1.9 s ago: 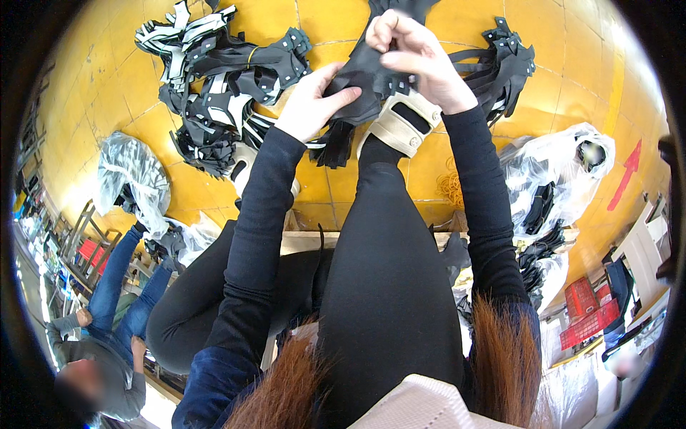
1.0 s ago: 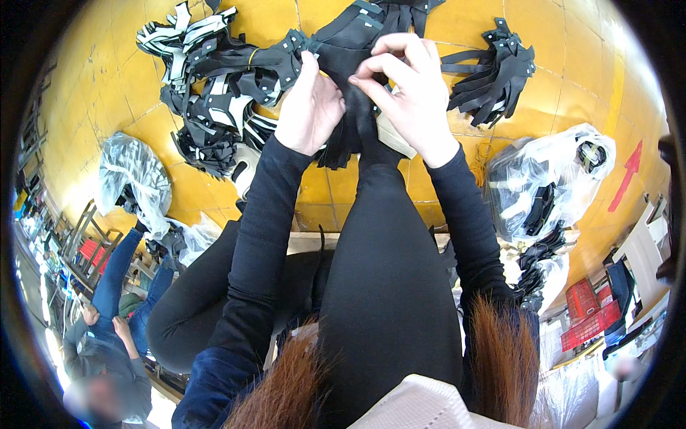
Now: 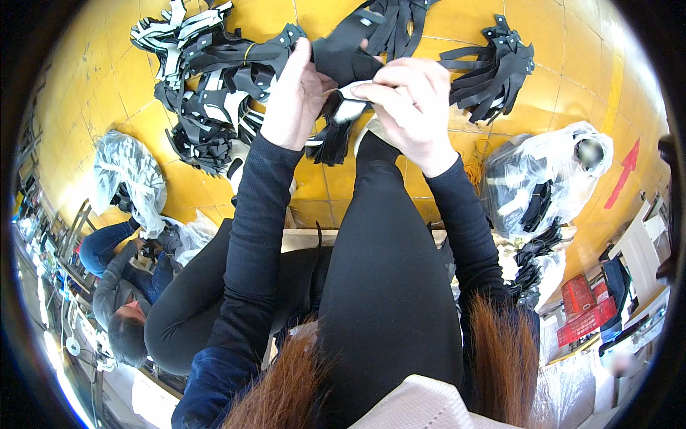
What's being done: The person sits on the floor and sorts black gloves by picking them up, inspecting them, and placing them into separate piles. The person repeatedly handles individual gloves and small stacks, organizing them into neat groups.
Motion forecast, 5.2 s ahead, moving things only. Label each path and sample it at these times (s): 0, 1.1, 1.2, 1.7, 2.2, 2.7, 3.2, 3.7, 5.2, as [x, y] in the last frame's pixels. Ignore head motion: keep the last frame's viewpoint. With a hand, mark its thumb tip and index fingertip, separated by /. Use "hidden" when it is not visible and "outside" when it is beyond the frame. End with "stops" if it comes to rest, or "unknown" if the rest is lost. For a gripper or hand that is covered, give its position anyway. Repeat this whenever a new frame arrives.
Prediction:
small stack of black cut pieces: [343, 54] [310, 62] [287, 55] [349, 74] [360, 81] [384, 90] [369, 93] [370, 100] [359, 72]
few black cut pieces with white backs: [352, 102] [367, 127] [410, 129] [496, 66] hidden hidden hidden hidden hidden
left hand: [294, 40]/[332, 39] [305, 55]/[313, 47] [285, 50]/[283, 30] [345, 76]/[329, 42] [354, 69]/[347, 52] [355, 76]/[353, 66] [354, 79]/[348, 70] [361, 81]/[348, 61] [351, 61]/[360, 61]
right hand: [381, 99]/[361, 95] [396, 127]/[380, 114] [431, 132]/[424, 112] [499, 53]/[512, 40] [382, 66]/[372, 62] [408, 57]/[396, 57] [386, 78]/[379, 65] [383, 68]/[378, 59] [402, 114]/[400, 108]

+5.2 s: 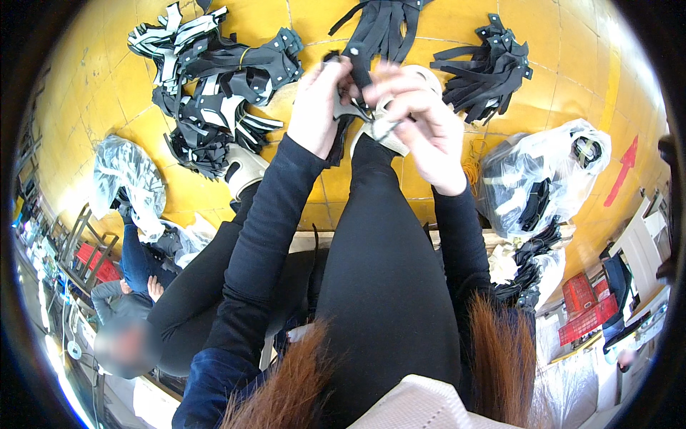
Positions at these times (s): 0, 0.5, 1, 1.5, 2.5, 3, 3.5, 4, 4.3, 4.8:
small stack of black cut pieces: [352, 75] [303, 75] [336, 41] [385, 17] [365, 22] [392, 20] [395, 27] hidden hidden hidden
thick stack of black cut pieces: [338, 142] [338, 142] [338, 142] [338, 142] [338, 142] [338, 142] [337, 113] [336, 108] [339, 108] [289, 106]
left hand: [345, 63]/[353, 64] [285, 40]/[299, 63] [346, 40]/[345, 23] [301, 67]/[308, 59] [293, 76]/[298, 71] [318, 102]/[311, 97] [330, 125]/[306, 121] [351, 125]/[318, 119] [352, 125]/[329, 112] [299, 117]/[300, 91]
right hand: [394, 115]/[392, 109] [507, 64]/[517, 49] [362, 52]/[357, 36] outside [374, 35]/[375, 16] outside outside [387, 43]/[407, 13] [398, 85]/[399, 67] [381, 106]/[378, 97]

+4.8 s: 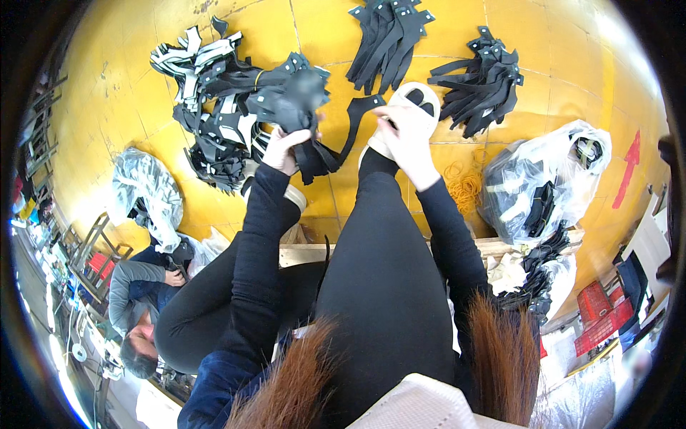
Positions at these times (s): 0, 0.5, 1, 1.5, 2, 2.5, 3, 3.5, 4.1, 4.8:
thick stack of black cut pieces: [294, 113] [102, 156] hidden hidden hidden hidden hidden hidden hidden hidden
single black cut piece: [357, 116] [343, 120] hidden hidden hidden hidden hidden hidden hidden hidden
thin bunch of black cut pieces with white backs: hidden hidden hidden hidden outside outside [217, 424] [203, 420] [196, 360] [205, 426]
left hand: [308, 134]/[308, 111] [129, 65]/[182, 40] unknown
right hand: [382, 122]/[379, 113] [347, 116]/[347, 107] [430, 1]/outside unknown

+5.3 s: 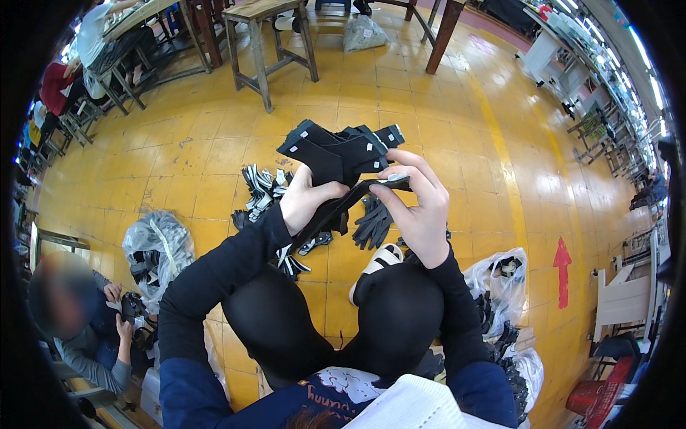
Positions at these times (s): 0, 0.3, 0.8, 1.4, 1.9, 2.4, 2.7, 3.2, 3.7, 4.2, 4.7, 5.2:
thick stack of black cut pieces: [334, 161] [334, 163] [327, 159] [321, 154] [323, 152] [319, 156] [312, 151] [291, 142] [263, 174] [284, 176] [320, 188] [345, 167]
thin bunch of black cut pieces with white backs: [375, 186] [379, 190] [384, 183] [377, 192] [379, 197] [363, 189] [357, 211] [354, 213] [462, 240] [427, 248] hidden hidden
left hand: [341, 189]/[346, 177] [347, 185]/[352, 173] [354, 185]/[353, 166] [323, 158]/[338, 170] [329, 158]/[346, 162] [343, 172]/[352, 171] [334, 161]/[339, 174] [320, 147]/[327, 161] [260, 150]/[265, 155] [288, 197]/[295, 173] [337, 212]/[340, 203] [360, 196]/[368, 160]
right hand: [378, 189]/[387, 177] [383, 189]/[387, 181] [375, 192]/[382, 177] [372, 197]/[374, 181] [377, 198]/[382, 188] [372, 196]/[380, 184] [373, 199]/[372, 194] [374, 218]/[371, 215] [470, 252]/[495, 236] [440, 246]/[443, 243] [425, 197]/[425, 188] [352, 194]/[351, 186]

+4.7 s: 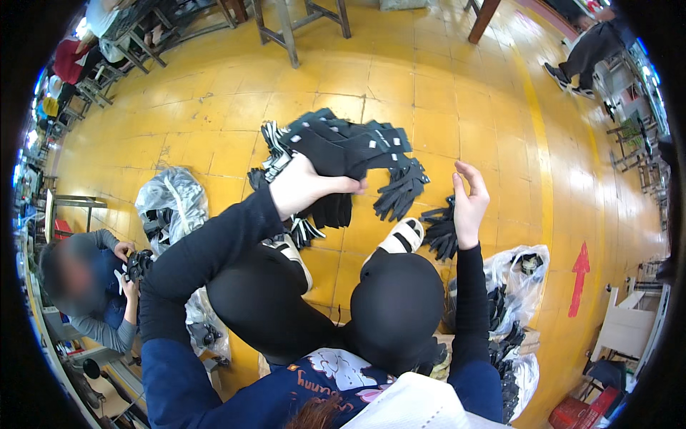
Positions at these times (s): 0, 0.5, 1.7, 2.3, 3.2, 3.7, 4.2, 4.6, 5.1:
thick stack of black cut pieces: [338, 156] [367, 135] [370, 129] [365, 130] [366, 129] [367, 125] [362, 126] [359, 126] [357, 132]
thick bunch of black cut pieces with white backs: hidden [342, 171] [357, 179] [356, 182] [361, 178] [362, 174] [367, 173] [365, 177] [368, 191]
left hand: [354, 186]/[359, 175] [383, 170]/[396, 128] [364, 123]/[392, 118] [375, 159]/[386, 119] [382, 136]/[397, 113] [355, 111]/[383, 108] [375, 148]/[382, 124] [381, 164]/[371, 114] [371, 185]/[372, 124]
right hand: [458, 176]/[460, 165] [373, 169]/[370, 161] [382, 169]/[374, 170] [381, 174]/[362, 165] [386, 174]/[375, 165] [387, 179]/[369, 170] [385, 180]/[368, 142] [384, 180]/[372, 160] [382, 187]/[374, 163]

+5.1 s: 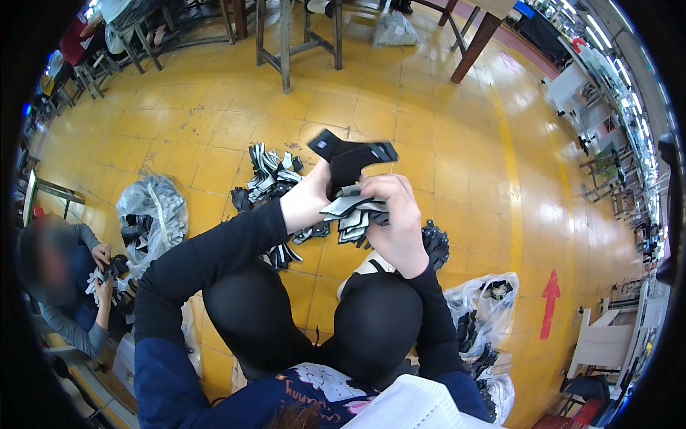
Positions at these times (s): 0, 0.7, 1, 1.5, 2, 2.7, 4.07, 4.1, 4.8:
thick stack of black cut pieces: [348, 161] [269, 139] [308, 158] [326, 161] [334, 158] [334, 155] [371, 172] [365, 171] [323, 148]
thick bunch of black cut pieces with white backs: [356, 214] [368, 258] [374, 222] hidden hidden hidden hidden hidden hidden
left hand: [358, 210]/[362, 155] [275, 148]/[278, 141] [303, 198]/[318, 178] [337, 185]/[341, 159] [352, 189]/[347, 130] [345, 196]/[344, 134] [366, 203]/[360, 164] [362, 199]/[353, 161] [342, 178]/[333, 122]
right hand: [367, 212]/[364, 190] [385, 253]/[389, 246] [383, 211]/[388, 199] [384, 182]/[393, 163] [372, 182]/[370, 170] [363, 201]/[370, 198] [455, 228]/[458, 219] [453, 223]/[455, 213] [343, 174]/[344, 150]

